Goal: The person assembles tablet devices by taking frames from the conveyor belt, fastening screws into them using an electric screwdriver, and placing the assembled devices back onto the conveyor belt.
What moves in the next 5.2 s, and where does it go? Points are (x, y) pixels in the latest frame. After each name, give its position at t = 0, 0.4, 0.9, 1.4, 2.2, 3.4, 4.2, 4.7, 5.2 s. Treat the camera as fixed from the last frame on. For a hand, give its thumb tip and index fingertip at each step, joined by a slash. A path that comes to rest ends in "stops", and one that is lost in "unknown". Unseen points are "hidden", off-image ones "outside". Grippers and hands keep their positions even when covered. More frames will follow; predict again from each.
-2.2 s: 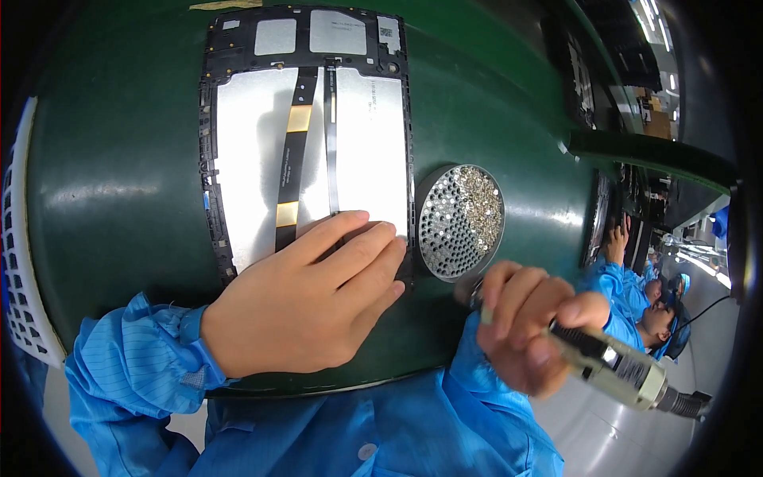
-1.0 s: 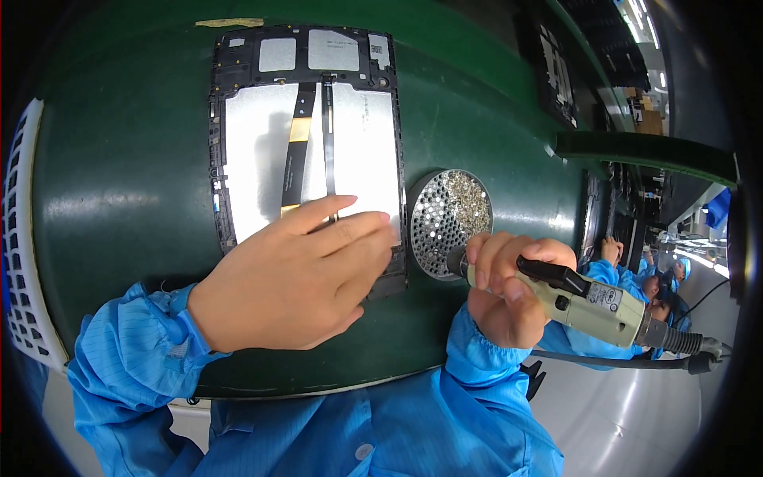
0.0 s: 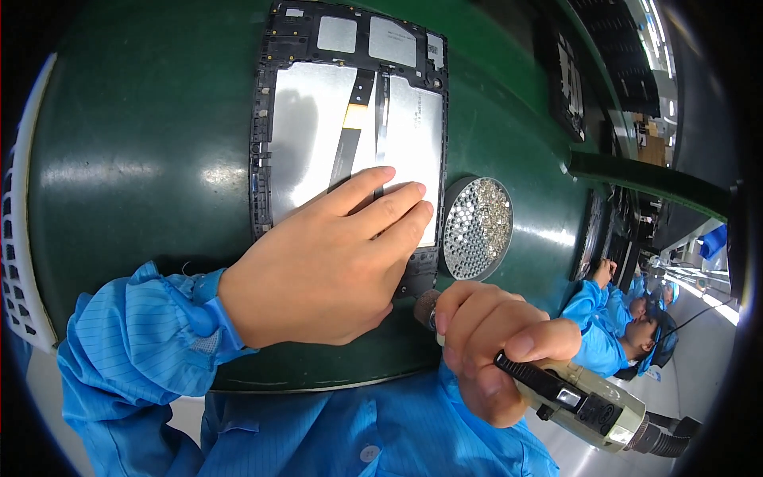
pale green electric screwdriver: (572, 397) (572, 405) (624, 356) (613, 299) (605, 290) (590, 250) (573, 242) (570, 235) (591, 250)
black and silver tablet frame: (352, 145) (355, 145) (346, 145) (329, 148) (311, 88) outside outside stops
black and silver tablet frame: (569, 83) (569, 83) (569, 83) (569, 83) (569, 83) (569, 83) (620, 92) (620, 87) (519, 210)
left hand: (379, 295)/(403, 238) (376, 299)/(391, 265) (376, 296)/(381, 287) (364, 298)/(368, 295) (340, 234)/(370, 204) outside (490, 36)/(503, 20) (467, 6)/(500, 0) (249, 220)/(287, 193)
right hand: (470, 383)/(525, 347) (455, 371)/(511, 347) (579, 337)/(614, 299) (583, 281)/(605, 252) (578, 265)/(596, 246) (561, 236)/(580, 222) (563, 240)/(582, 221) (558, 237)/(575, 224) (564, 237)/(582, 222)

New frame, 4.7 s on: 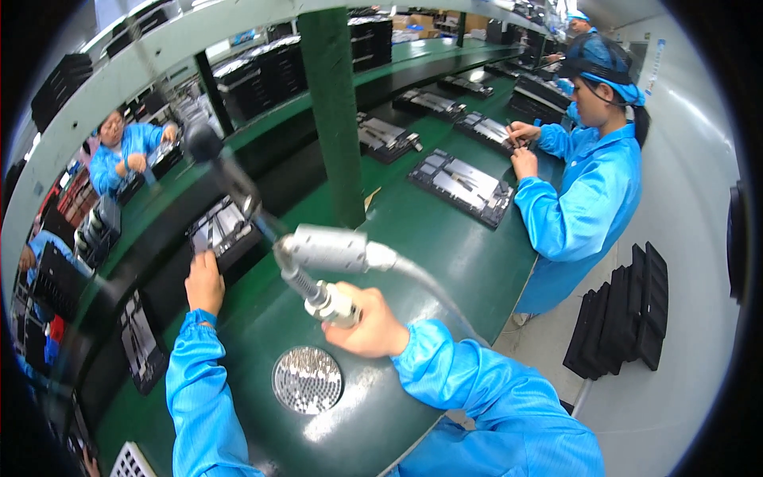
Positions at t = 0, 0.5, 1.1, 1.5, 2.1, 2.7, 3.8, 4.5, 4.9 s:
pale green electric screwdriver: (336, 306) (374, 272) (371, 277) (369, 284) (348, 296) (295, 393) (265, 438) (258, 441) (258, 441)
black and silver tablet frame: (224, 233) (211, 407) (230, 423) (222, 424) (227, 417) (236, 407) (238, 408) stops
left hand: (215, 275)/(211, 253) (223, 452)/(215, 439) outside/(271, 461) (309, 452)/(294, 439) (308, 459)/(300, 448) (311, 447)/(311, 432) stops
right hand: (327, 325)/(322, 304) (349, 303)/(344, 277) (344, 305)/(340, 283) (342, 311)/(336, 287) (338, 323)/(322, 286) (306, 407)/(291, 381) (284, 453)/(268, 428) stops

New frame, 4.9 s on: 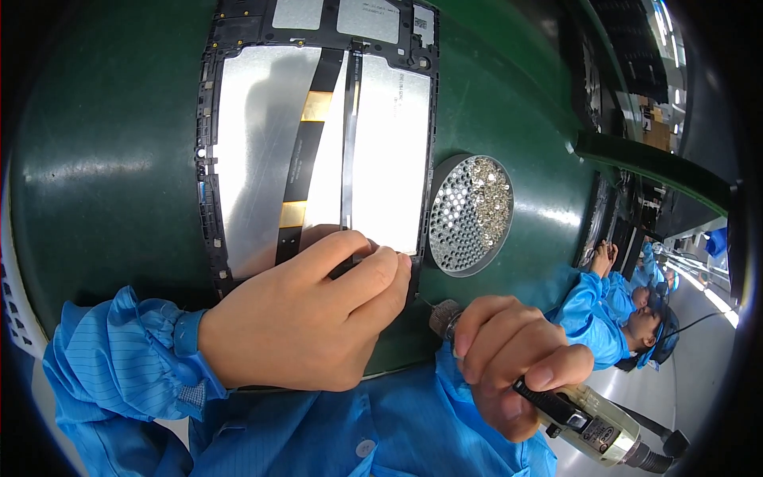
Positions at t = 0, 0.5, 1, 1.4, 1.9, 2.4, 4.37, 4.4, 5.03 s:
pale green electric screwdriver: (575, 414) (575, 412) (618, 343) (611, 323) (608, 323) (605, 337) (593, 260) (593, 264) (623, 313)
black and silver tablet frame: (320, 143) (326, 143) (330, 136) (336, 131) (340, 136) (333, 149) (410, 276) (418, 271) (483, 211)
left hand: (376, 307)/(385, 290) (378, 307)/(389, 290) (371, 301)/(391, 288) (375, 300)/(393, 287) (365, 306)/(383, 290) (359, 310)/(370, 298) (403, 316)/(408, 295) (397, 312)/(405, 294) (382, 309)/(399, 306)
right hand: (503, 405)/(542, 376) (504, 404)/(539, 369) (570, 336)/(602, 298) (557, 317)/(584, 267) (551, 312)/(580, 265) (563, 325)/(597, 277) (579, 242)/(584, 222) (577, 246)/(586, 228) (592, 289)/(612, 266)

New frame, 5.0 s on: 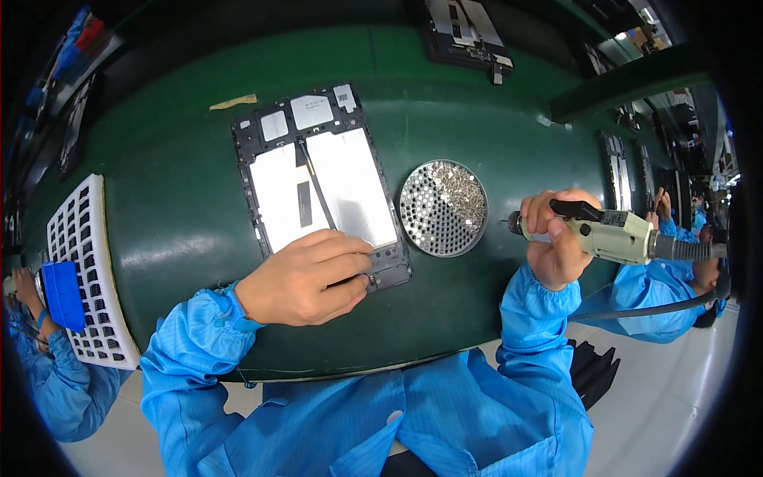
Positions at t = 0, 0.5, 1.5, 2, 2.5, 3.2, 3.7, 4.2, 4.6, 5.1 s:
pale green electric screwdriver: (606, 235) (601, 234) (592, 216) (597, 216) (600, 226) (602, 230) (596, 230) (564, 227) (536, 210) (535, 208)
black and silver tablet frame: (318, 191) (317, 191) (238, 30) stops
black and silver tablet frame: (465, 29) (465, 29) (465, 29) outside (320, 171) (312, 177) (307, 171) (304, 165) (305, 165) (315, 164)
left hand: (358, 290)/(363, 283) (356, 297)/(358, 289) (392, 80)/(392, 38) (413, 39)/(423, 19) (299, 252)/(300, 229) (337, 290)/(354, 272) (360, 265)/(364, 249) (353, 274)/(357, 258) (348, 270)/(359, 256) (372, 279)/(382, 246)
right hand: (552, 225)/(566, 192) (550, 229)/(562, 192) (539, 202)/(557, 184) (553, 206)/(564, 183) (561, 211)/(572, 192) (552, 217)/(565, 188) (540, 215)/(555, 184) (501, 229)/(515, 182) (488, 222)/(497, 175) (491, 222)/(496, 177)

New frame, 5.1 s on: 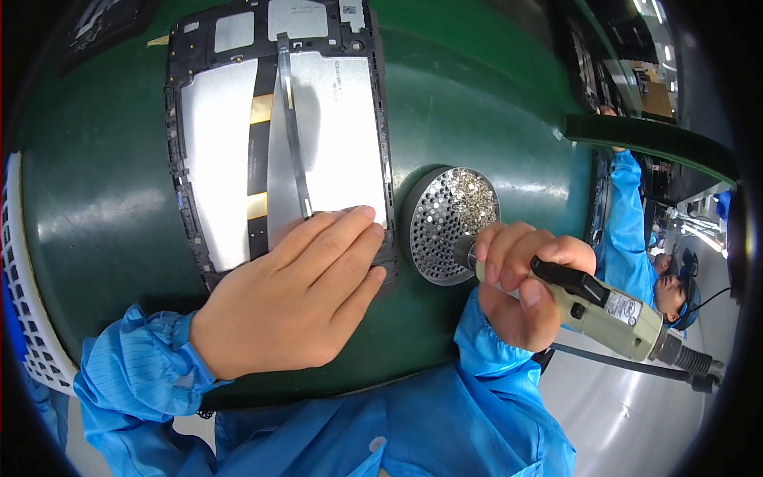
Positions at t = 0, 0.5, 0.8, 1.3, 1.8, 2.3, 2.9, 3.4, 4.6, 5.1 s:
pale green electric screwdriver: (593, 308) (573, 391) (575, 369) (566, 381) (618, 336) (592, 332) (582, 343) (555, 460) (529, 366) (581, 303)
black and silver tablet frame: (281, 141) (282, 145) (286, 142) (272, 148) (296, 145) (286, 163) (281, 173) (284, 186) (268, 157) (297, 148)
left hand: (346, 308)/(366, 274) (358, 300)/(373, 266) (372, 293)/(380, 264) (366, 296)/(375, 267) (365, 297)/(381, 268) (353, 311)/(372, 284) (351, 316)/(371, 292) (348, 330)/(350, 317) (353, 312)/(352, 290) (359, 294)/(353, 283)
right hand: (531, 297)/(558, 246) (492, 374)/(540, 328) (495, 361)/(546, 305) (487, 369)/(523, 315) (574, 332)/(607, 276) (531, 320)/(561, 267) (520, 329)/(546, 281) (454, 430)/(510, 407) (497, 363)/(527, 331) unknown

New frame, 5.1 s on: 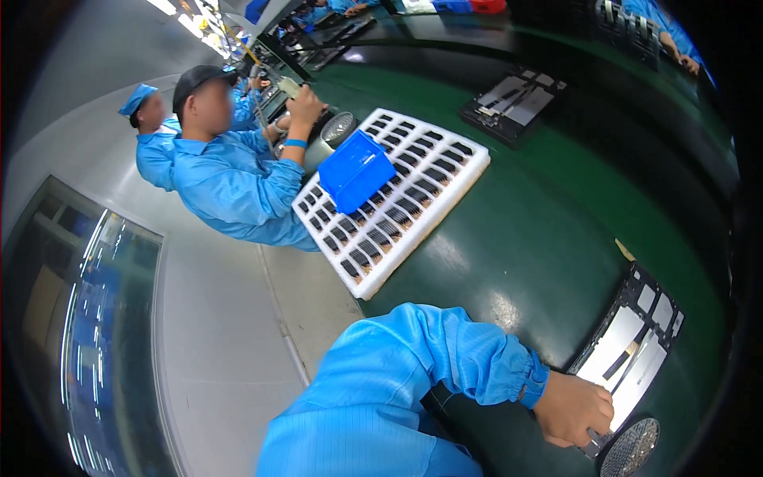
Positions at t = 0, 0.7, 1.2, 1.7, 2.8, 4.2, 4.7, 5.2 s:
black and silver tablet frame: (626, 355) (642, 333) (668, 194) (662, 190) stops
left hand: (568, 443)/(573, 435) (583, 415)/(598, 405) (641, 241)/(653, 233) (666, 343)/(674, 332) unknown

